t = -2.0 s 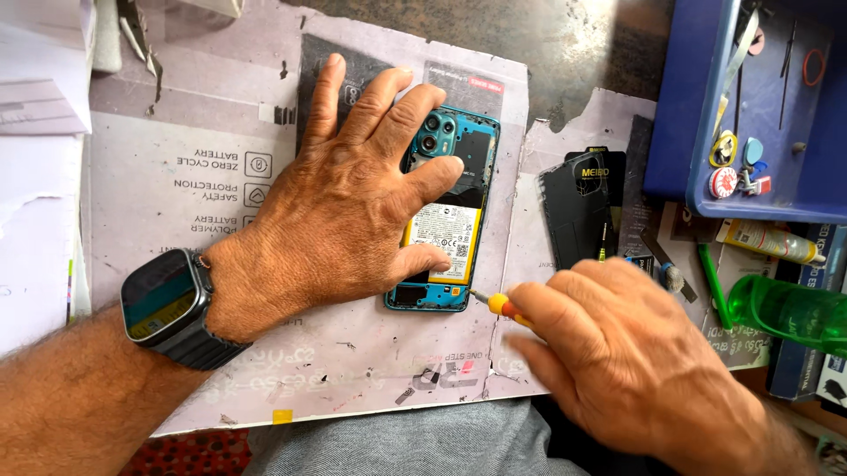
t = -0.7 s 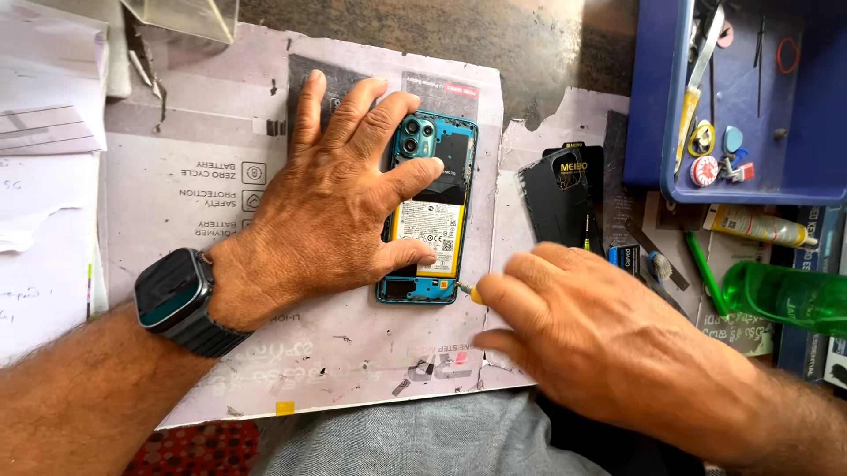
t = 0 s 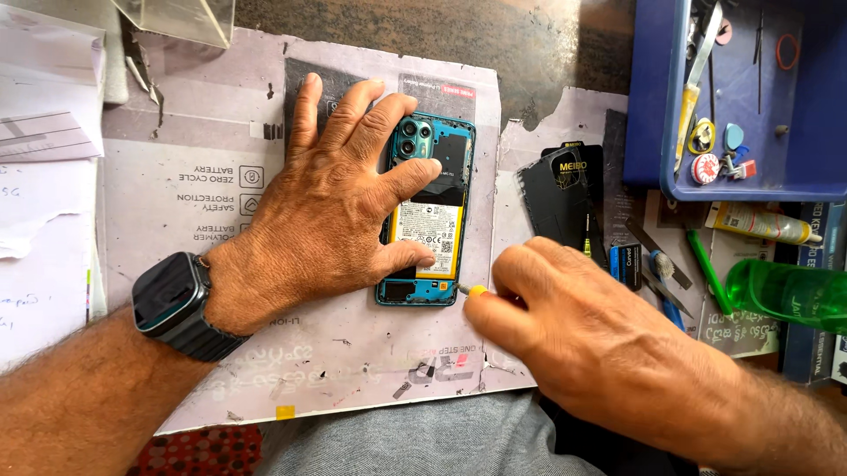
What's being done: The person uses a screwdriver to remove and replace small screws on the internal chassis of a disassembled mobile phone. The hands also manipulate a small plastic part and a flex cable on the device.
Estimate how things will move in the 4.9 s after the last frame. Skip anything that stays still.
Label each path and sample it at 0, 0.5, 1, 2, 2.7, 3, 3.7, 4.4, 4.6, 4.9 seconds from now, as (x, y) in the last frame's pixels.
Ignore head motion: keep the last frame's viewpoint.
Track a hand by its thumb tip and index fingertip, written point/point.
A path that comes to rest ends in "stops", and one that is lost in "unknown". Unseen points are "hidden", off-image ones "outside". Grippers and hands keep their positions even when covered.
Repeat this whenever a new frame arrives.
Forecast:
orange and yellow screwdriver: (495, 297) (485, 295) (503, 297) (553, 289) (497, 332) (575, 323) (528, 280) (528, 263) (523, 259) (519, 259)
small metal screwdriver bit: (462, 288) (463, 286) (465, 285) (483, 268) (502, 287) (512, 296) (493, 267) (480, 251) (470, 243) (467, 240)
left hand: (431, 269)/(430, 173) (432, 267)/(433, 171) (432, 270)/(432, 174) (432, 265)/(439, 170) (433, 262)/(440, 168) (468, 264)/(494, 233) (445, 272)/(482, 252) (458, 259)/(461, 244) (449, 253)/(454, 239) (454, 248)/(452, 241)
right hand: (507, 342)/(487, 316) (505, 334)/(487, 305) (515, 352)/(494, 308) (560, 304)/(566, 281) (495, 314)/(492, 280) (512, 310)/(521, 293) (497, 298)/(505, 252) (515, 270)/(524, 232) (513, 274)/(539, 248) (512, 270)/(532, 247)

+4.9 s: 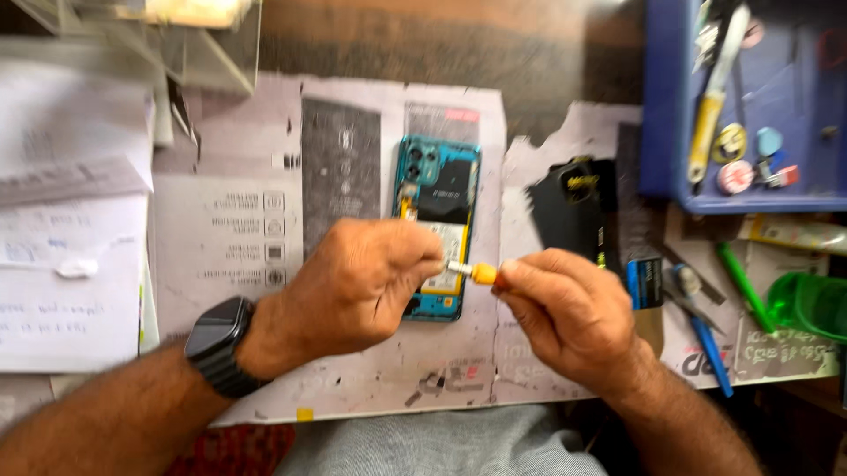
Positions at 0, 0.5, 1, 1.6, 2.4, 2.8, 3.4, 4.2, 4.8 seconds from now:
orange and yellow screwdriver: (500, 279) (510, 297) (501, 299) (515, 296) (542, 323) (470, 319) (474, 321) (438, 353) (434, 358)
small metal screwdriver bit: (443, 263) (428, 249) (445, 286) (455, 290) (449, 313) (407, 317) (407, 314) (380, 321) (374, 325)
left hand: (435, 271)/(432, 264) (417, 256)/(414, 244) (436, 298)/(432, 288) (444, 299)/(438, 293) (406, 251)/(406, 203) (395, 285)/(409, 206) (398, 284)/(392, 201) (397, 286)/(388, 192) (395, 287)/(388, 182)
right hand: (497, 289)/(510, 267) (511, 312)/(517, 285) (488, 319)/(491, 278) (497, 305)/(511, 278) (530, 331)/(555, 300) (479, 329)/(502, 303) (473, 324)/(497, 304) (441, 395)/(455, 369) (440, 387)/(449, 374)

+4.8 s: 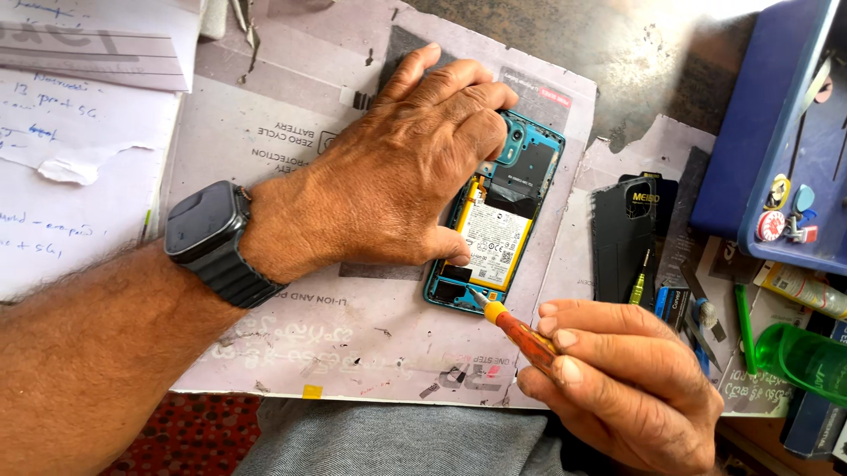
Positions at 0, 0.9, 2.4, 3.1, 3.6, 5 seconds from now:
orange and yellow screwdriver: (527, 340) (525, 332) (525, 325) (509, 318) (523, 323) (641, 244)
small metal screwdriver bit: (472, 291) (464, 293) (458, 288) (459, 283) (463, 287) (560, 281)
right hand: (513, 371)/(564, 362) (518, 365)/(567, 354) (497, 342)/(556, 328) (505, 350)/(529, 332) (507, 348)/(535, 338) (701, 236)/(695, 205)

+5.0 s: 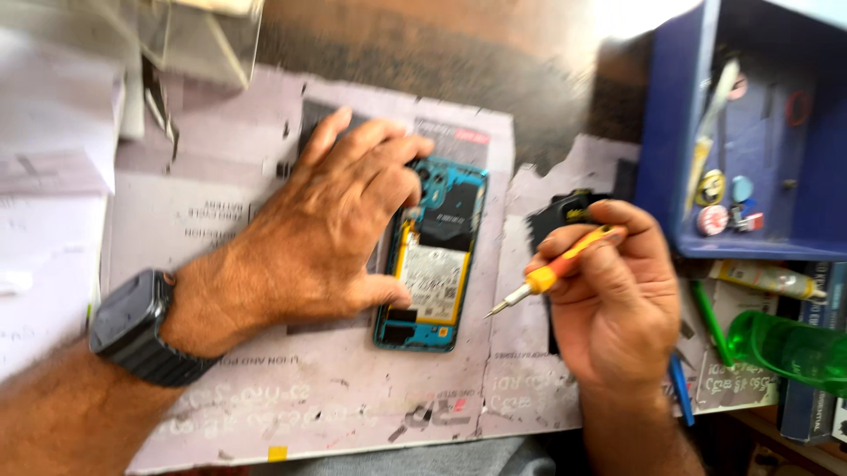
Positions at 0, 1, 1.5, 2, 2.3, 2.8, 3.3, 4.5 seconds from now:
orange and yellow screwdriver: (566, 260) (538, 275) (516, 268) (521, 328) (523, 329) (554, 347) stops
small metal screwdriver bit: (495, 311) hidden hidden (527, 383) (521, 395) hidden hidden hidden
left hand: (402, 298)/(405, 199) (408, 284)/(428, 189) (404, 285)/(424, 189) (406, 287)/(427, 189) (401, 293)/(423, 199) (399, 286)/(432, 190) (377, 240)/(370, 170) (497, 429)/(495, 412)
right hand: (608, 246)/(598, 218) (517, 282)/(540, 243) (504, 284)/(520, 254) (505, 269)/(522, 272) (520, 269)/(535, 269) (523, 450)/(547, 446) (551, 471)/outside outside

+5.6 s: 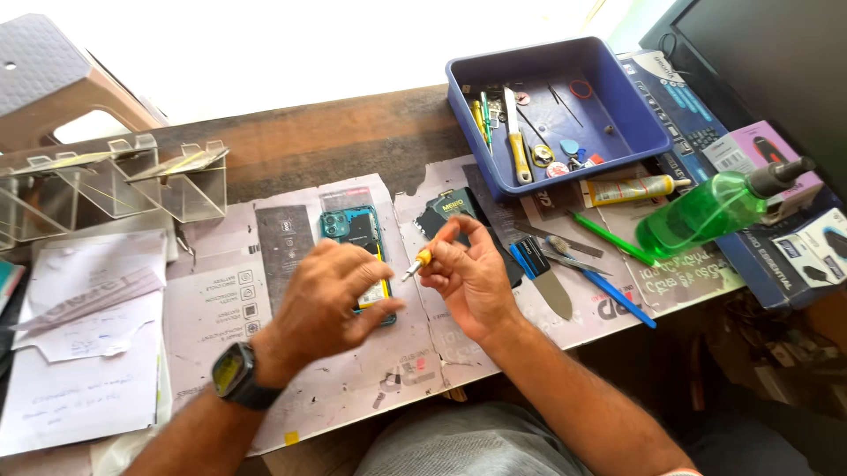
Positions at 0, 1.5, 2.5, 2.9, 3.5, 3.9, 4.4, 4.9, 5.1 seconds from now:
orange and yellow screwdriver: (431, 251) (447, 272) (447, 272) (447, 272) (447, 272) (449, 279) (446, 295) (444, 301) (441, 293)
small metal screwdriver bit: (405, 278) (625, 238) outside outside (423, 297) (422, 317) (417, 294) (410, 310) (415, 302)
left hand: (401, 301)/(388, 273) (339, 252)/(319, 201) (320, 271)/(314, 222) (333, 273)/(332, 219) (338, 281)/(330, 222) (338, 283)/(329, 222) (335, 287)/(327, 224) stops
right hand: (441, 243)/(450, 217) (610, 255)/(604, 239) outside outside (437, 300)/(433, 287) (446, 314)/(441, 306) (435, 299)/(425, 287) (439, 301)/(415, 300) (449, 288)/(431, 278)

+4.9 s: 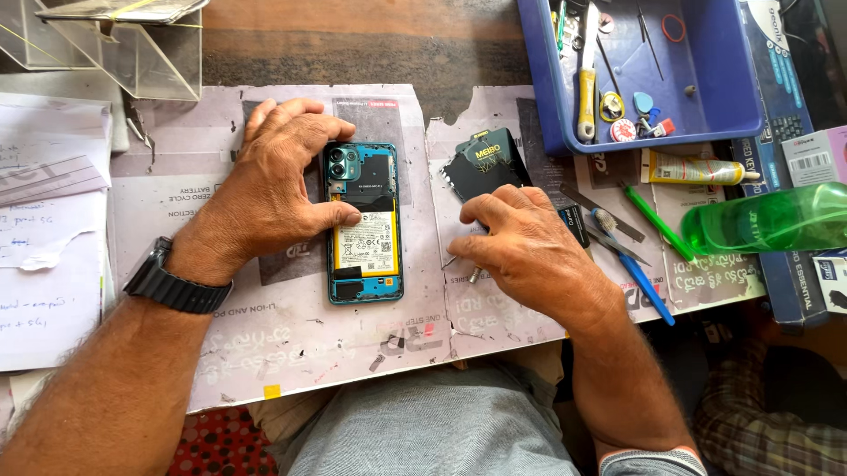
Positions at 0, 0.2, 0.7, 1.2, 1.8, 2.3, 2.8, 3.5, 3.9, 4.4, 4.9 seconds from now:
orange and yellow screwdriver: (484, 255) (487, 247) (492, 235) (479, 251) stops
right hand: (482, 256)/(455, 250) (501, 244)/(484, 229) (482, 227)/(496, 195) (473, 239)/(487, 224) (557, 323)/(581, 324) (627, 342)/(651, 347) (731, 352)/(775, 356) (626, 324)/(662, 329) (758, 350)/(802, 356) outside outside

